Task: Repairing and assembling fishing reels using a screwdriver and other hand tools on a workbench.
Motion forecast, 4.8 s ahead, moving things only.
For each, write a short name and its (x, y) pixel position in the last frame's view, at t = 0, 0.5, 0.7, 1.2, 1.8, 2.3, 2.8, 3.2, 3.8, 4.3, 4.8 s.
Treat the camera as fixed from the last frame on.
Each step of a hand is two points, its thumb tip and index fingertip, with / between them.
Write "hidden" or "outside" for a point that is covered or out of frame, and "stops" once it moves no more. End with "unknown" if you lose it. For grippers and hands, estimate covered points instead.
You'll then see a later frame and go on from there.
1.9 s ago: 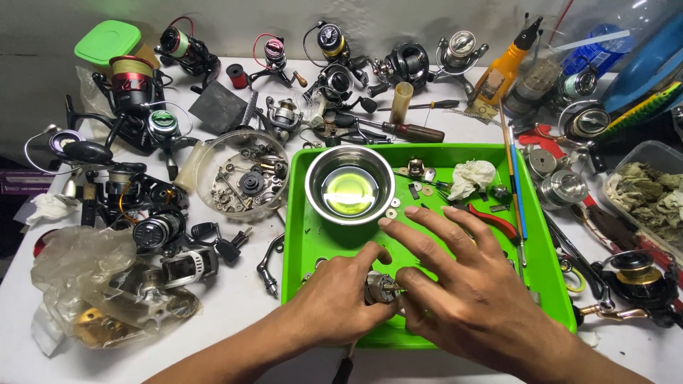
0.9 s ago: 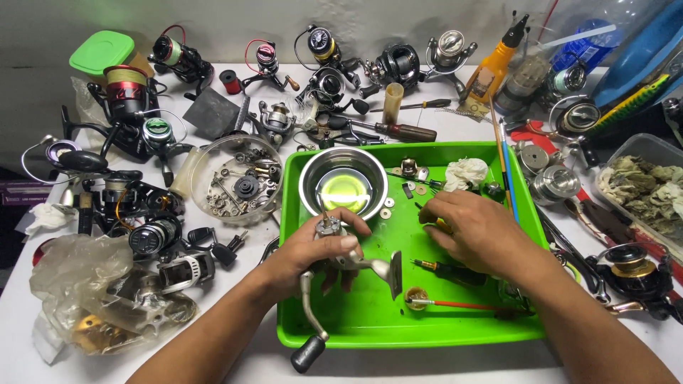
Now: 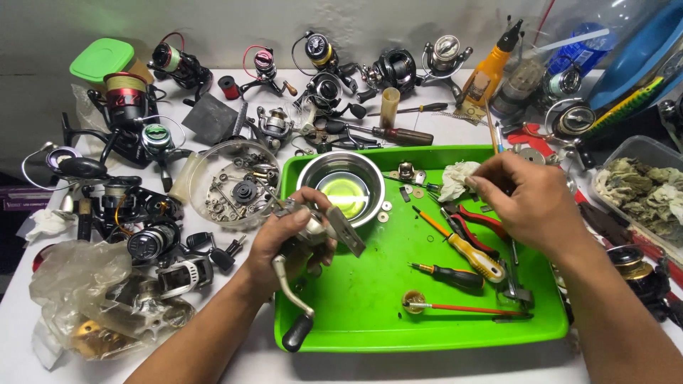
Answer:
silver spinning reel body with crank handle: (307, 227) (308, 211) (312, 205) (329, 217) (343, 220) (358, 239) (344, 225) (335, 218) (326, 208) (317, 196) (320, 197)
left hand: (308, 216)/(325, 210) (289, 186)/(311, 191) (302, 205)/(309, 182) (306, 198)/(338, 193) (342, 233)/(348, 200) (374, 261)/(373, 217) (332, 235)/(347, 197) (320, 228)/(333, 184) (311, 215)/(325, 178) (298, 204)/(314, 165) (297, 203)/(320, 173)
right hand: (471, 184)/(476, 178) (503, 160)/(511, 167) (487, 173)/(493, 174) (490, 209)/(494, 204) (434, 256)/(428, 228) (438, 276)/(415, 232) (485, 218)/(490, 197) (500, 225)/(506, 205) (501, 213)/(502, 194) (498, 242)/(497, 235) (508, 313)/(519, 302)

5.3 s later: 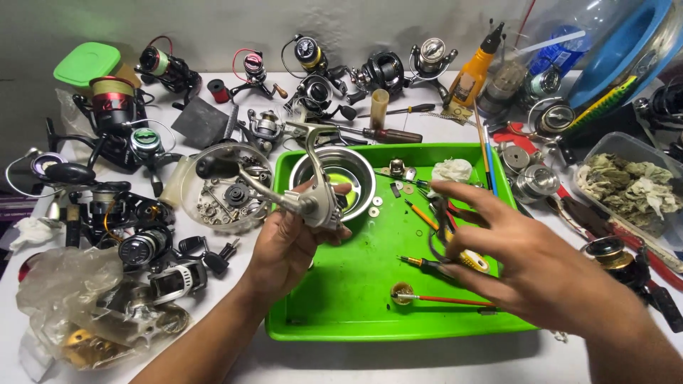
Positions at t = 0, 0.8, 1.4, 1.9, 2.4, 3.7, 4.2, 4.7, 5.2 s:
silver spinning reel body with crank handle: (318, 206) (337, 229) (349, 238) (349, 238) (334, 222) (337, 228) (351, 242) stops
curved grey reel cover piece: (439, 222) (394, 231) (378, 237) (378, 235) (383, 233) (370, 245) stops
left hand: (293, 207)/(327, 184) (322, 243)/(342, 203) (338, 258)/(348, 212) (336, 257)/(354, 212) (315, 239)/(337, 197) (321, 247)/(337, 204) (339, 260)/(354, 219) (342, 264)/(358, 223) (347, 254)/(350, 196)
right hand: (445, 273)/(458, 264) (391, 247)/(392, 241) (378, 232)/(382, 239) (379, 231)/(384, 242) (386, 246)/(380, 233) (379, 259)/(368, 241) (379, 258)/(368, 238) (373, 264)/(373, 219) (367, 275)/(373, 207)

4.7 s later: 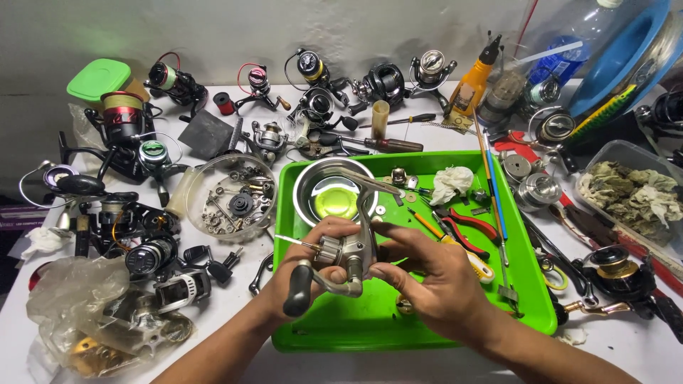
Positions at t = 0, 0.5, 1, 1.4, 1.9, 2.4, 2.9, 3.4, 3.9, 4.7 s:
silver spinning reel body with crank handle: (350, 252) (353, 248) (347, 260) (333, 251) (326, 246) (317, 239) (318, 239) (316, 234) (311, 233) (333, 243)
small chrome reel end cap: (398, 177) (398, 177) (398, 177) (398, 177) (398, 177) (398, 177) (398, 177) (401, 174) (375, 243) (355, 263)
left hand: (342, 274)/(359, 233) (348, 264)/(351, 206) (367, 291)/(361, 229) (342, 283)/(351, 226) (330, 275)/(348, 216) (320, 268)/(336, 204) (323, 266)/(339, 201) (316, 263)/(340, 207) (306, 253)/(335, 207) (340, 264)/(357, 218)
right hand: (374, 274)/(373, 230) (368, 285)/(373, 218) (372, 285)/(363, 244) (464, 241)/(463, 227) (500, 300)/(504, 274) (469, 191)/(456, 172) (413, 184)/(406, 171) (405, 182)/(398, 170) (386, 256)/(370, 232) (368, 273)/(365, 251)

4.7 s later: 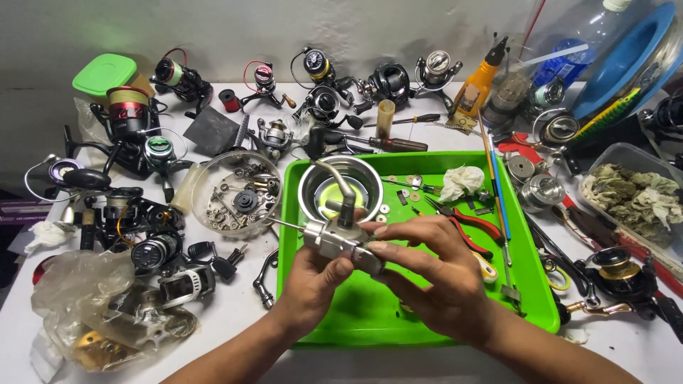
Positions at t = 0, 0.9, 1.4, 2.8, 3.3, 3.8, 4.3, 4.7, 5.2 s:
silver spinning reel body with crank handle: (339, 241) (346, 252) (319, 230) (269, 198) (264, 193) (267, 193) (272, 197) (317, 226) (345, 250)
small chrome reel end cap: (367, 260) (376, 270) (351, 244) hidden hidden hidden hidden hidden (371, 264)
left hand: (347, 262)/(364, 217) (359, 277)/(374, 232) (338, 256)/(340, 201) (228, 203)/(297, 191) (240, 203)/(294, 186) (255, 204)/(299, 191) (262, 208)/(303, 195) (314, 240)/(348, 220) (361, 273)/(368, 235)
right hand: (375, 272)/(373, 250) (378, 281)/(377, 257) (378, 266)/(388, 223) (431, 187)/(438, 199) (432, 210)/(430, 208) (458, 242)/(462, 226) (445, 244)/(450, 240) (412, 260)/(415, 256) (382, 281)/(386, 282)

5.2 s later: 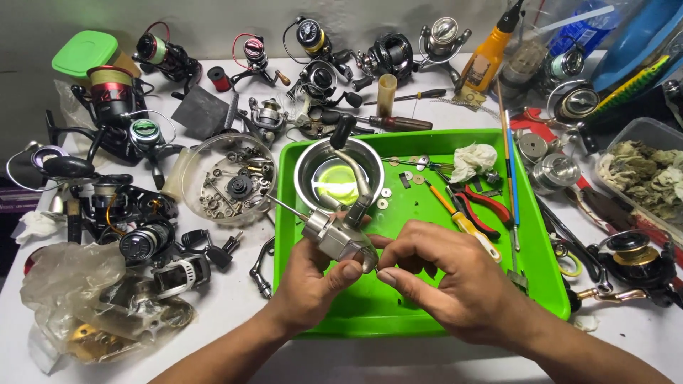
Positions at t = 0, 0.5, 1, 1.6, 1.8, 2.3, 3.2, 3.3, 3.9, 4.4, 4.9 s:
silver spinning reel body with crank handle: (341, 239) (342, 237) (343, 239) (344, 250) (344, 250) (339, 254) (349, 259) (350, 259) (343, 241) (313, 222) (285, 213)
small chrome reel end cap: (367, 260) (366, 257) (367, 257) (369, 269) (368, 269) (367, 272) (374, 282) (373, 282) hidden hidden hidden
left hand: (358, 265)/(366, 222) (358, 262)/(371, 233) (358, 258)/(376, 234) (359, 276)/(374, 245) (357, 274)/(372, 245) (355, 283)/(357, 232) (363, 290)/(369, 243) (360, 286)/(380, 253) (335, 257)/(379, 249) (300, 238)/(348, 219) (275, 230)/(315, 202)
right hand: (381, 274)/(386, 273) (381, 271)/(386, 265) (379, 272)/(386, 264) (387, 300)/(387, 280) (381, 294)/(386, 279) (383, 294)/(386, 278) (387, 293)/(394, 282) (385, 292)/(393, 282) (410, 245)/(432, 255) (466, 229)/(491, 223) (470, 234)/(485, 224)

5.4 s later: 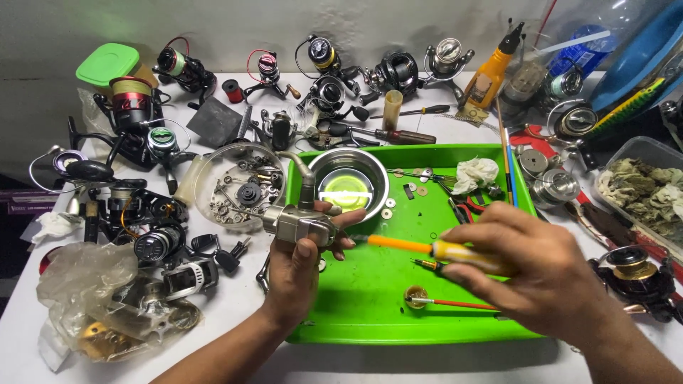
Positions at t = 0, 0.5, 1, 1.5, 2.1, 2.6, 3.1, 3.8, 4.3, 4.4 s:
silver spinning reel body with crank handle: (302, 225) (305, 225) (307, 224) (307, 231) (312, 229) stops
yellow-handled screwdriver with orange shaft: (444, 251) (429, 250) (430, 249) (432, 254) (438, 252) (432, 257) (438, 262) (440, 262) (440, 256) (439, 251)
left hand: (305, 242)/(346, 218) (314, 237)/(332, 214) (315, 239)/(335, 213) (328, 249)/(328, 208) (336, 244)/(346, 212) (345, 253)/(337, 216) (343, 249)/(332, 216) (343, 249)/(335, 213) (342, 246)/(331, 214) (340, 244)/(334, 216)
right hand: (452, 274)/(449, 239) (434, 266)/(433, 234) (436, 266)/(433, 233) (438, 267)/(429, 232) (428, 270)/(444, 246) (439, 258)/(433, 255) (418, 305)/(435, 253) (419, 307)/(423, 248) (428, 272)/(449, 255) (430, 262)/(435, 247)

